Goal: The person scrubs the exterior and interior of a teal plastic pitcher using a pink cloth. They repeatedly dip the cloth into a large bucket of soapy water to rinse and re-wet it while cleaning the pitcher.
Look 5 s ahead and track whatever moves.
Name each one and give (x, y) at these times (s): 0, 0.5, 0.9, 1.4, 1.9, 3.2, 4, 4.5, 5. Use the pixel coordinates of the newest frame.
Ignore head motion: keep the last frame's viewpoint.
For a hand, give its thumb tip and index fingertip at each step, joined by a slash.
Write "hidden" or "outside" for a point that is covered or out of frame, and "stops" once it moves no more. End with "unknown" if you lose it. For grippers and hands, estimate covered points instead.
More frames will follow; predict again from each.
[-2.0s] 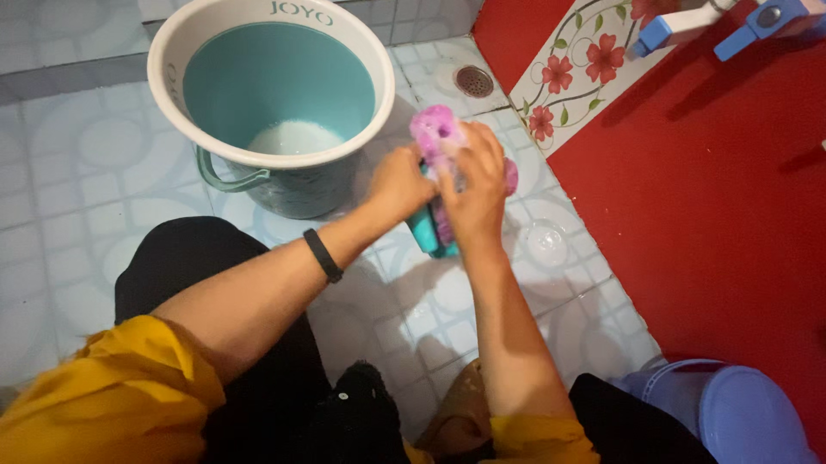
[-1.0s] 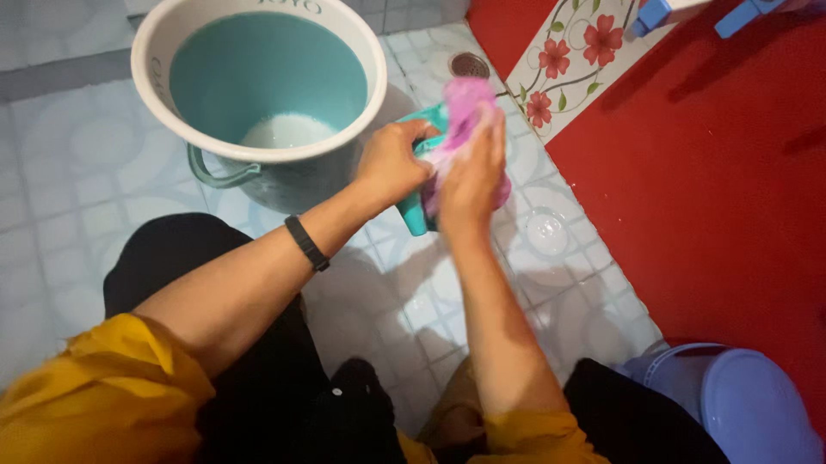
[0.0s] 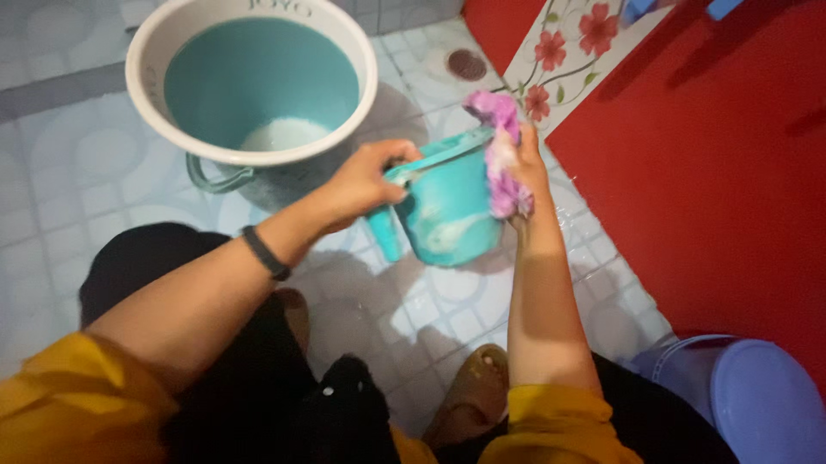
teal plastic pitcher: (447, 200) (435, 235) (432, 254) (423, 246) (396, 233) (408, 225) (408, 217) (405, 225) (417, 224)
pink cloth with steel scrubber: (501, 152) (485, 178) (449, 178) (440, 169) (446, 157) (471, 165) (470, 153) (472, 165) (484, 171)
left hand: (398, 195)/(413, 176) (371, 231)/(405, 214) (420, 232)/(439, 215) (437, 193)/(429, 184) (443, 163)/(407, 173) (428, 140)/(412, 158) (423, 115)/(409, 146) (434, 120)/(413, 151) (426, 100)/(415, 142)
right hand: (502, 125)/(509, 120) (479, 158)/(470, 158) (452, 168)/(473, 146) (442, 165)/(454, 137) (448, 151)/(472, 124) (492, 148)/(482, 136) (492, 150)/(490, 135) (494, 158)/(485, 144) (511, 156)/(498, 149)

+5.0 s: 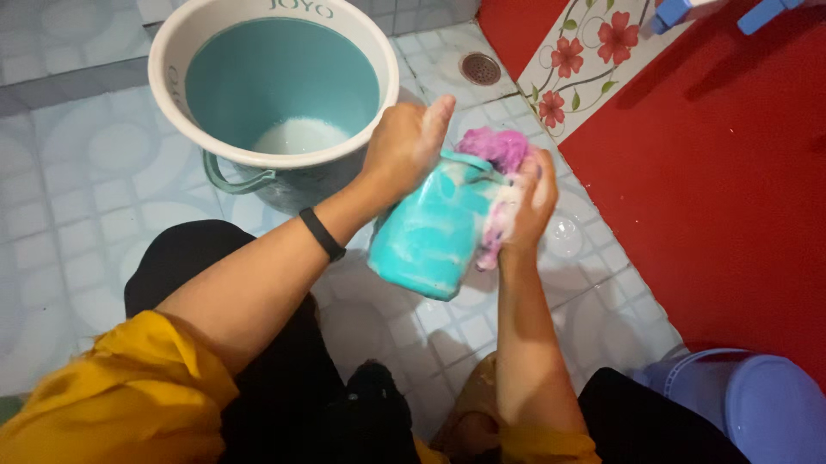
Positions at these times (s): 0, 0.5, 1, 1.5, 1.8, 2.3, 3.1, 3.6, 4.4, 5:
teal plastic pitcher: (432, 226) (450, 210) (440, 158) (427, 152) (412, 140) (407, 135) (401, 105) (423, 133) (450, 142) (452, 123)
pink cloth with steel scrubber: (501, 174) (529, 174) (597, 153) (503, 153) (485, 185) (482, 194) (511, 189) (478, 208) (453, 244) (505, 240)
left hand: (448, 101)/(433, 142) (419, 84)/(426, 117) (384, 149)/(390, 120) (373, 149)/(377, 125) (370, 125)/(376, 101) (371, 122)/(381, 96) (333, 74)/(342, 37) (369, 100)/(384, 52) (413, 124)/(444, 89) (415, 165)/(402, 112)
right hand: (529, 160)/(516, 152) (532, 171)/(546, 157) (531, 168)/(618, 142) (480, 177)/(520, 134) (459, 200)/(477, 151) (443, 210)/(449, 162) (523, 203)/(532, 157) (463, 215)/(479, 185) (448, 213)/(458, 215) (505, 196)/(507, 209)

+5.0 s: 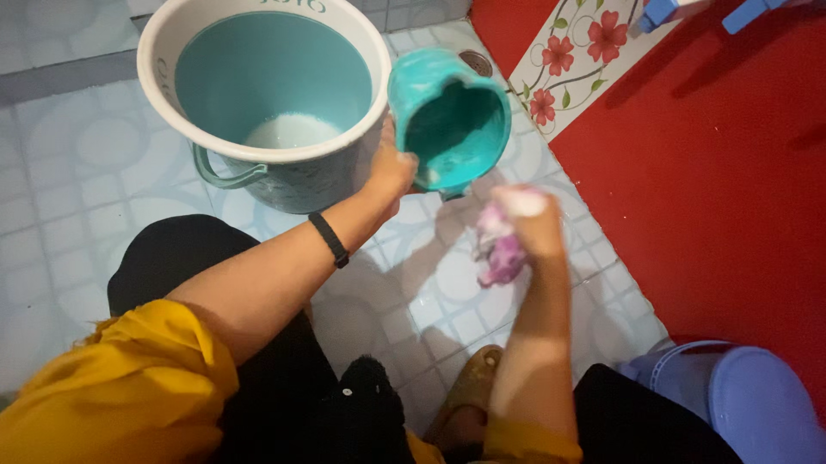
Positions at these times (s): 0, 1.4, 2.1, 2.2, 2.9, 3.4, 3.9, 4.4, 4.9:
teal plastic pitcher: (449, 122) (484, 123) (470, 145) (446, 150) (462, 132) (458, 143) (454, 147) (465, 174) (475, 186)
pink cloth with steel scrubber: (501, 238) (470, 182) (498, 187) (479, 189) (431, 169) (430, 183) (426, 194) (429, 221) (442, 234)
left hand: (412, 163)/(399, 111) (434, 163)/(421, 117) (469, 220)/(456, 145) (471, 209)/(473, 143) (420, 138)/(455, 90) (431, 140)/(454, 109) (423, 133)/(433, 106) (444, 166)/(442, 163) (454, 171)/(455, 165)
right hand: (501, 195)/(502, 208) (460, 226)/(455, 194) (465, 166)/(484, 135) (456, 178)/(470, 147) (420, 199)/(419, 190) (417, 188)/(413, 183) (416, 186)/(416, 191) (439, 198)/(432, 185) (431, 206)/(429, 218)

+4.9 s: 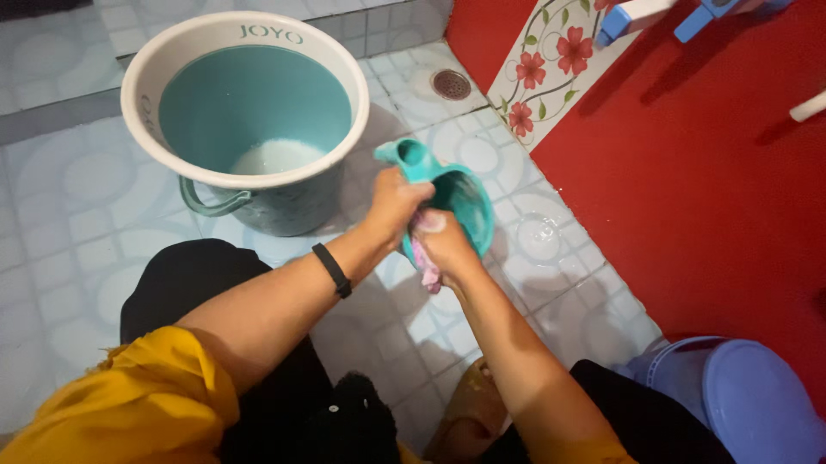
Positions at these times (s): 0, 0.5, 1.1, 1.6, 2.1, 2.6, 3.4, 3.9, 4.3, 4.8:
teal plastic pitcher: (452, 200) (457, 209) (446, 198) (454, 191) (468, 214) (462, 197) (465, 189) (444, 166) (443, 186) (452, 182)
pink cloth with steel scrubber: (425, 247) (421, 256) (410, 244) (412, 257) (421, 275) (438, 260) (420, 248) (405, 238) (403, 258) (408, 251)
left hand: (430, 187)/(431, 182) (442, 195)/(442, 190) (420, 187)/(424, 180) (430, 190)/(450, 161) (434, 208)/(464, 177) (428, 185)/(447, 164) (441, 184)/(440, 174) (418, 161)/(419, 149) (426, 180)/(428, 155) (424, 177)/(429, 162)
right hand: (412, 222)/(412, 233) (411, 221)/(404, 225) (402, 224)/(401, 228) (402, 218)/(400, 221) (406, 215)/(407, 205) (412, 213)/(411, 219) (410, 200)/(410, 191) (405, 215)/(404, 215) (402, 224)/(402, 220) (402, 215)/(404, 211)

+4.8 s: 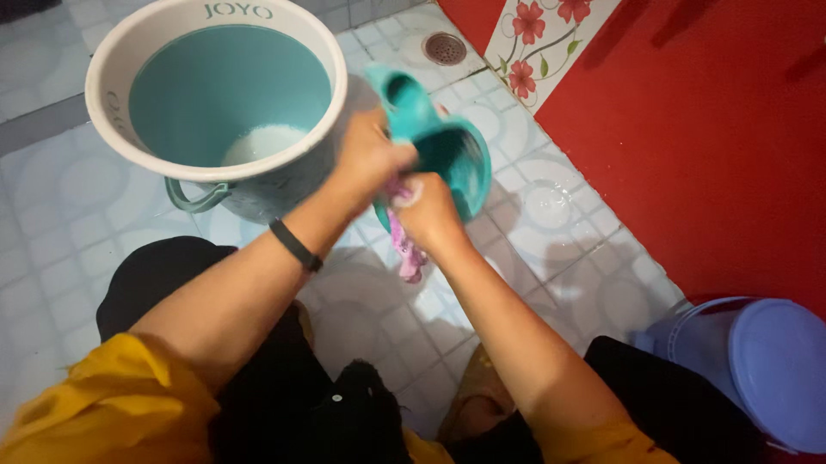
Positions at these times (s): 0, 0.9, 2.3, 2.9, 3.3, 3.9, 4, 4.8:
teal plastic pitcher: (441, 157) (457, 195) (415, 143) (409, 133) (426, 125) (461, 106) (461, 103) (469, 126)
pink cloth with steel scrubber: (404, 235) (415, 257) (392, 213) (383, 196) (442, 168) (494, 132) (474, 132) (462, 169)
left hand: (409, 155)/(415, 137) (436, 192)/(437, 162) (384, 132)/(406, 98) (364, 122)/(384, 92) (393, 134)/(376, 64) (415, 175)/(424, 139) (411, 170)/(416, 131) (413, 135)/(417, 107)
right hand: (395, 197)/(397, 192) (398, 192)/(396, 189) (384, 205)/(385, 204) (384, 210)/(381, 193) (411, 196)/(413, 197) (430, 155)/(435, 154) (431, 155)/(429, 149) (449, 216)/(444, 200)

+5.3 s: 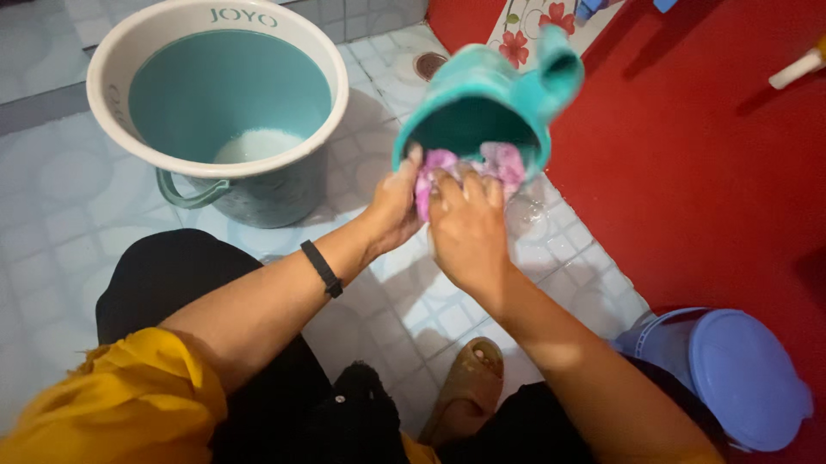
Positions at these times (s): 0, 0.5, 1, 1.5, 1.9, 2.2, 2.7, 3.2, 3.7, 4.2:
teal plastic pitcher: (475, 113) (458, 105) (452, 102) (493, 99) (459, 106) (409, 66) (468, 69) (477, 53) (464, 71) (453, 72)
pink cloth with steel scrubber: (465, 170) (458, 160) (574, 154) (483, 216) (481, 212) (502, 175) (478, 147) (487, 125) (458, 144) (447, 140)
left hand: (418, 143)/(446, 148) (407, 142)/(441, 151) (418, 164)/(427, 140) (453, 174)/(463, 151) (437, 163)/(447, 165) (405, 137)/(413, 124) (427, 148)/(422, 118) (425, 124)/(428, 104) (414, 114)/(417, 97) (411, 117)/(422, 117)
right hand: (436, 216)/(434, 189) (427, 205)/(427, 196) (572, 169)/(578, 122) (491, 160)/(499, 145) (473, 173)/(493, 139) (493, 190)/(502, 155) (477, 173)/(467, 143) (466, 169)/(455, 140) (450, 192)/(433, 168) (438, 184)/(425, 153)

